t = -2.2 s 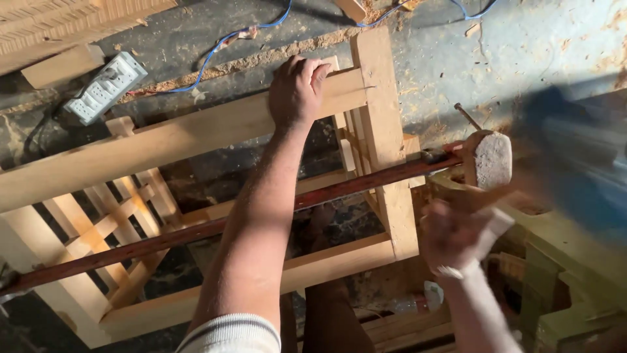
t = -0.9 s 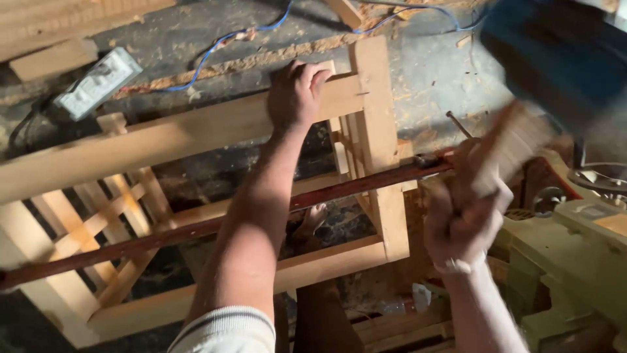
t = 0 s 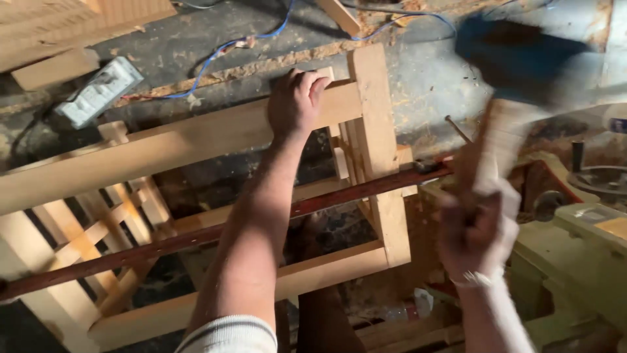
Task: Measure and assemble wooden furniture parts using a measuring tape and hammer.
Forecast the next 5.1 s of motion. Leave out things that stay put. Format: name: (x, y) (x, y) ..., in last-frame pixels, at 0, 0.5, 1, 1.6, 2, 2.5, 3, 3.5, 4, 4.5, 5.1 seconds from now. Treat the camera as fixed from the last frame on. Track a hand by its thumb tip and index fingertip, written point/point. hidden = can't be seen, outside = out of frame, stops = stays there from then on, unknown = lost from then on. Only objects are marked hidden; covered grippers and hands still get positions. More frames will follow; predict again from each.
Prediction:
blue-headed hammer with wooden handle: (509, 98) (509, 101) (494, 117) (349, 235) (329, 155) (318, 148) (315, 191) (325, 313) outside outside outside
left hand: (326, 76)/(319, 74) (324, 75)/(315, 74) (326, 74)/(318, 72) (329, 72)/(321, 74) (332, 72)/(324, 69) (329, 78)/(323, 73) (331, 80)/(324, 82) (275, 197)/(277, 203) outside unknown
right hand: (436, 191)/(460, 172) (433, 183)/(465, 163) (430, 181)/(447, 165) (333, 279)/(337, 278) (311, 178)/(314, 177) (306, 156)/(311, 150) (301, 214)/(300, 216) outside outside outside outside

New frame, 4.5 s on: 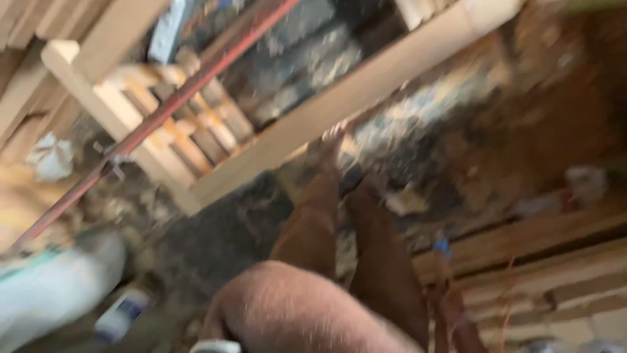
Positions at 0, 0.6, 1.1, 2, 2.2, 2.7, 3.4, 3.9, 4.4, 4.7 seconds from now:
blue-headed hammer with wooden handle: (443, 260) (406, 230) (406, 227) (553, 2) outside outside outside outside outside outside
thin steel nail: hidden (426, 93) (468, 3) (468, 14) (471, 3) outside stops
right hand: (426, 292)/(430, 295) (388, 262)/(397, 264) (384, 259)/(393, 261) (507, 96)/(538, 78) (494, 71)/(529, 48) (567, 62)/outside (502, 54)/(522, 34) (499, 82)/(516, 73) (499, 75)/(516, 63) (544, 51)/(567, 39)

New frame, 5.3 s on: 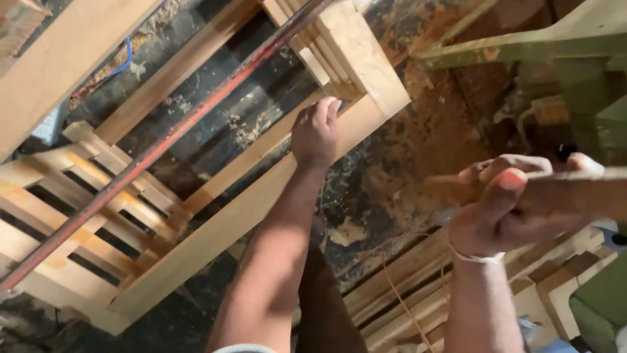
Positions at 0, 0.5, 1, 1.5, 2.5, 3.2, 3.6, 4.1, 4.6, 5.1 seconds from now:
blue-headed hammer with wooden handle: (588, 193) (574, 180) (400, 119) (371, 254) (355, 274) (379, 258) (443, 187) (449, 133) (522, 181) (476, 170)
thin steel nail: hidden hidden hidden hidden (367, 163) (383, 98) (385, 103) (386, 97) (379, 100) (379, 100)
left hand: (335, 104)/(330, 102) (335, 104)/(329, 101) (335, 100)/(330, 96) (327, 137)/(336, 128) (368, 152)/(372, 159) (394, 99)/(379, 97) (395, 106)/(385, 96) (392, 102)/(382, 77) (325, 130)/(310, 123) (328, 127)/(310, 130)
right hand: (465, 170)/(497, 152) (424, 165)/(449, 146) (404, 169)/(412, 166) (367, 285)/(371, 282) (350, 308)/(352, 305) (367, 292)/(369, 291) (412, 235)/(418, 235) (406, 189)/(420, 187) (436, 209)/(464, 196) (417, 179)/(431, 165)

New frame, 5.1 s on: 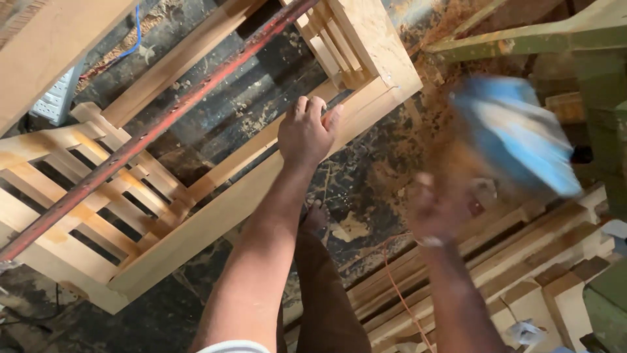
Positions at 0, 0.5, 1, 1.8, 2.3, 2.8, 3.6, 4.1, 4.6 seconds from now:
blue-headed hammer with wooden handle: (495, 147) (416, 106) (427, 79) (415, 123) (399, 224) (401, 229) (405, 225) (402, 195) (387, 205)
left hand: (340, 107)/(321, 109) (339, 108)/(320, 112) (341, 109)/(323, 113) (342, 111)/(325, 113) (375, 50)/(371, 72) (357, 48)/(370, 76) (383, 117)/(372, 87) (321, 240)/(316, 245) (257, 303)/(261, 289)
right hand: (431, 156)/(446, 144) (402, 157)/(425, 146) (405, 150)/(424, 142) (438, 168)/(429, 168) (395, 257)/(398, 259) (399, 265)/(404, 263) (407, 264)/(412, 259) (416, 233)/(426, 220) (419, 248)/(415, 237)

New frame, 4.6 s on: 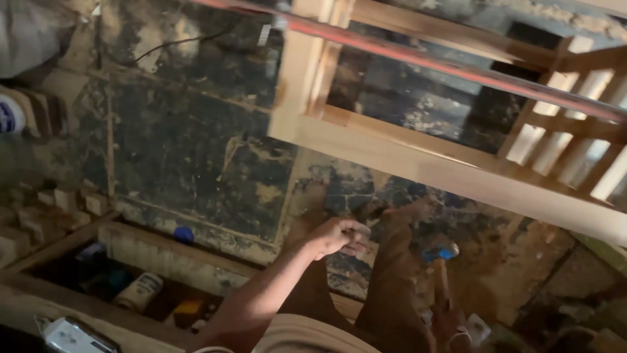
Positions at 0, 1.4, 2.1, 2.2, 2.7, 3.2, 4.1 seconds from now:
blue-headed hammer with wooden handle: (441, 268) (411, 143) (415, 133) (417, 137) (441, 138) (446, 136) (411, 134)
thin steel nail: hidden hidden (321, 181) (317, 182) hidden hidden (279, 115)
left hand: (356, 238)/(364, 233) (295, 117)/(301, 121) (319, 169)/(323, 170) (318, 169)/(321, 171) (268, 145)/(264, 144) (289, 154)/(276, 134) (282, 119)/(279, 113)
right hand: (434, 317)/(436, 308) (448, 175)/(460, 165) (439, 165)/(450, 158) (441, 164)/(455, 157) (454, 171)/(461, 160) (463, 168)/(472, 163) (408, 185)/(419, 179)

